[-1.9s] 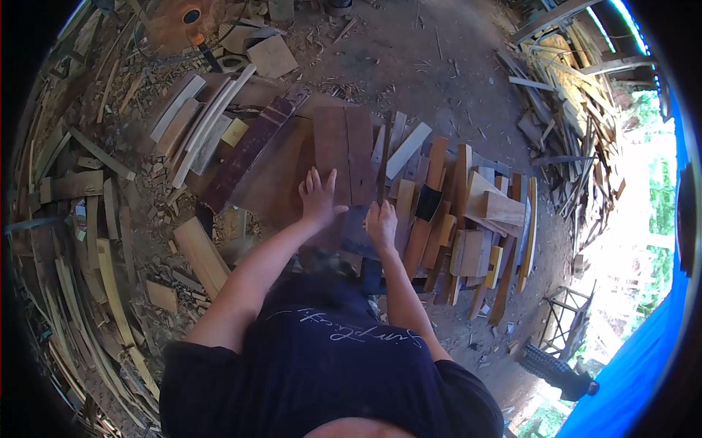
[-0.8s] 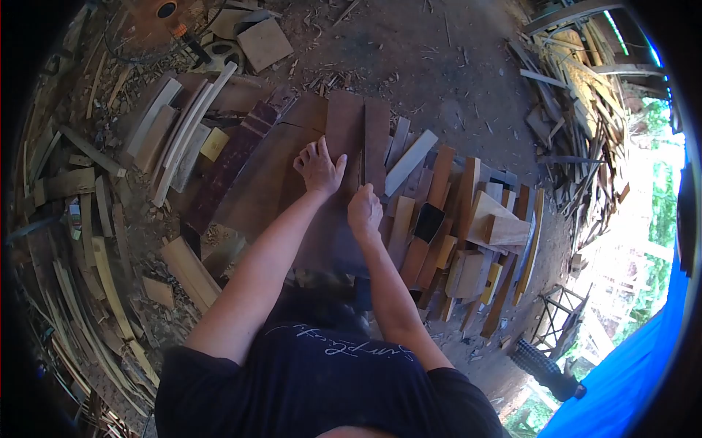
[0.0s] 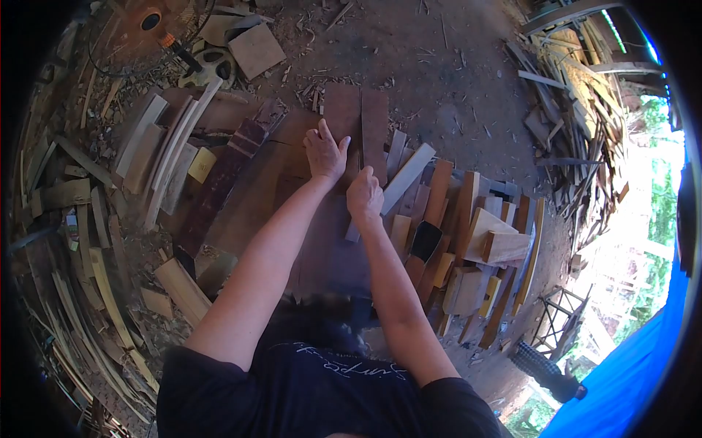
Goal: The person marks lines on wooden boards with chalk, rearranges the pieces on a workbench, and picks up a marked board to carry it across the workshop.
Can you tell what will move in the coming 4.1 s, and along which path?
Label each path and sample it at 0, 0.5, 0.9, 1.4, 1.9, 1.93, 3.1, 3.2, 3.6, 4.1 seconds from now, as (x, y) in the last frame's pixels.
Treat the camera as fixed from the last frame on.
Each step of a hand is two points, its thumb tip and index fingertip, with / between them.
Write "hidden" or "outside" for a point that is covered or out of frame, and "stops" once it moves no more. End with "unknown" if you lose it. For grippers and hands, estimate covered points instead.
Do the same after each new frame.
wide reddish-brown board with a lengthwise split: (355, 134) (358, 121) (358, 120) (357, 124) stops
left hand: (347, 139)/(322, 120) (350, 127)/(341, 103) (351, 127)/(340, 104) (346, 151)/(345, 124) (344, 165)/(347, 128) (344, 167)/(349, 128) (339, 160)/(351, 126) (341, 163)/(351, 128) (337, 154)/(351, 128) (341, 158)/(354, 128)
right hand: (361, 180)/(365, 178) (361, 160)/(365, 159) (361, 155)/(366, 155) (362, 155)/(366, 156) (358, 157)/(365, 155) (359, 162)/(365, 159) (361, 148)/(364, 149) (362, 158)/(365, 161) (364, 153)/(366, 155) (362, 169)/(366, 172)

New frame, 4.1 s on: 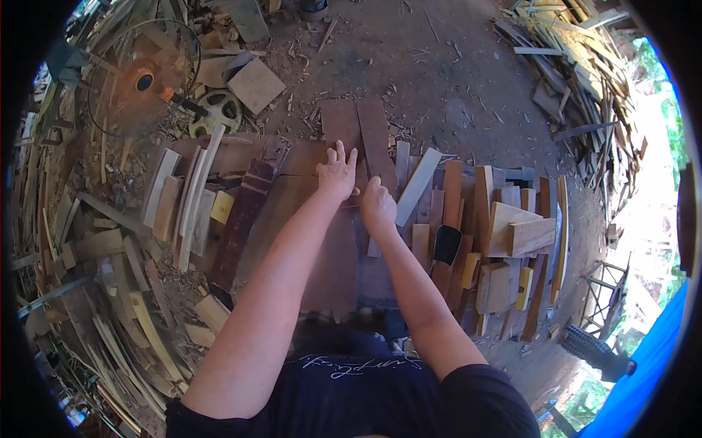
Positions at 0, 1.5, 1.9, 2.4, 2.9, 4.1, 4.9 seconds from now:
right hand: (370, 187)/(374, 189) (365, 165)/(369, 167) (364, 162)/(368, 163) (367, 173)/(371, 175) stops

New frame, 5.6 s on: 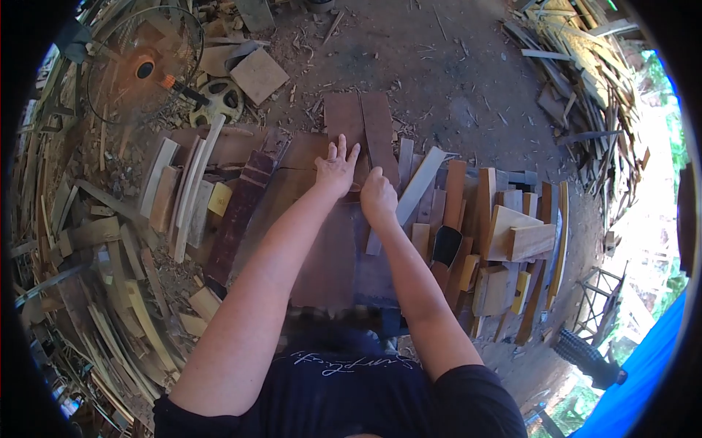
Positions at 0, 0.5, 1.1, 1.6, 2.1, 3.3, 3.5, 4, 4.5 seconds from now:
right hand: (370, 177)/(374, 179) (368, 166)/(371, 171) (369, 164)/(373, 166) (369, 175)/(374, 178) (369, 165)/(373, 166) (367, 159)/(371, 160) (370, 176)/(375, 177) (370, 176)/(374, 176) (366, 158)/(371, 157)

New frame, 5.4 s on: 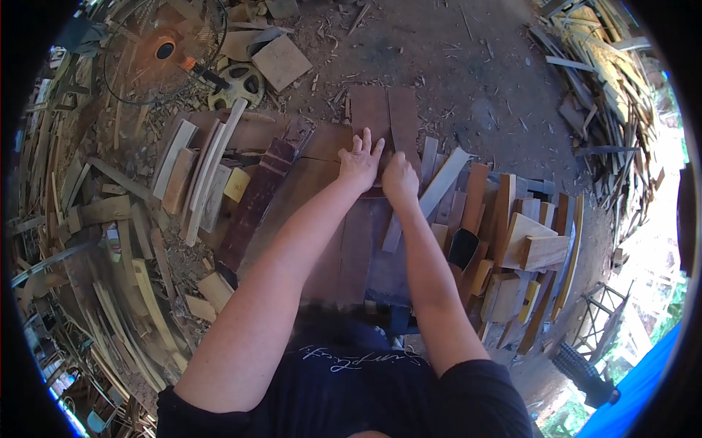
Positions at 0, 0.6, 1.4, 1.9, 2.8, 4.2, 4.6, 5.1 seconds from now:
right hand: (393, 165)/(396, 167) (391, 166)/(396, 165) (391, 154)/(395, 156) (391, 155)/(395, 156) (394, 174)/(398, 173) (390, 149)/(394, 150) (391, 151)/(395, 153) (391, 166)/(396, 168)

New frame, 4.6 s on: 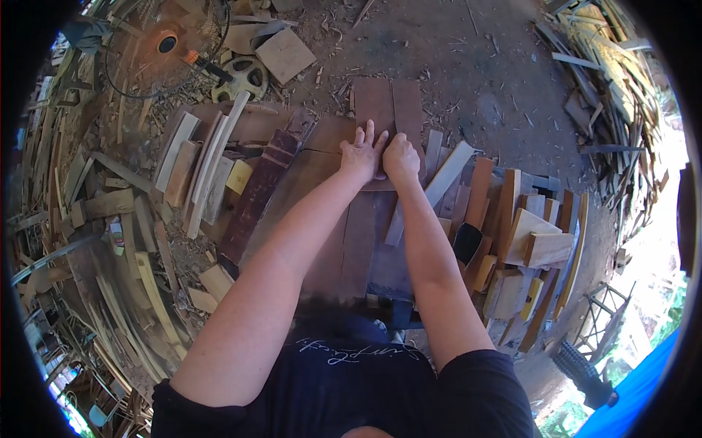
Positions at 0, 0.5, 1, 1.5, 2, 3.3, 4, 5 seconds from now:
right hand: (394, 143)/(399, 146) (395, 159)/(400, 160) (396, 165)/(400, 166) (395, 143)/(398, 145) (396, 148)/(400, 148) (394, 158)/(400, 159) (397, 156)/(401, 157) (394, 139)/(398, 142)

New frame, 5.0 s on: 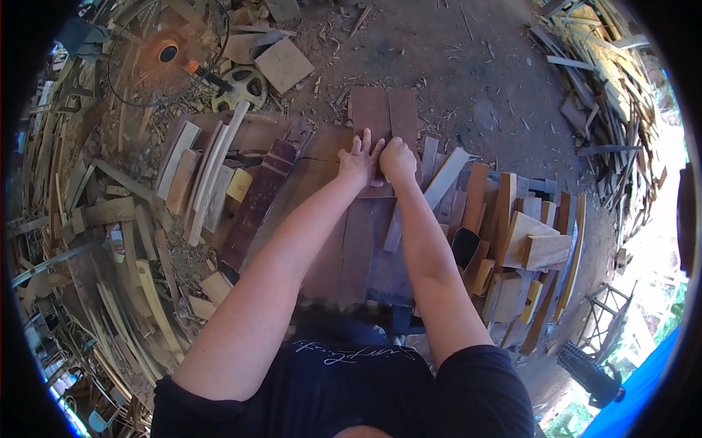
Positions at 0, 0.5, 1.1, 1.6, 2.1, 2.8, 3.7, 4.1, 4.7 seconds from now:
left hand: (378, 183)/(381, 140) (378, 183)/(381, 140) (377, 182)/(380, 138) (377, 181)/(380, 139) (373, 177)/(381, 139) (378, 181)/(383, 143) (396, 173)/(393, 159) (392, 172)/(394, 164) (401, 175)/(393, 172)
right hand: (390, 147)/(395, 149) (394, 166)/(398, 169) (391, 149)/(395, 152) (389, 154)/(401, 156) (388, 159)/(399, 166) (405, 167)/(403, 168) (413, 177)/(409, 176) (413, 187)/(409, 187) (424, 184)/(419, 187)

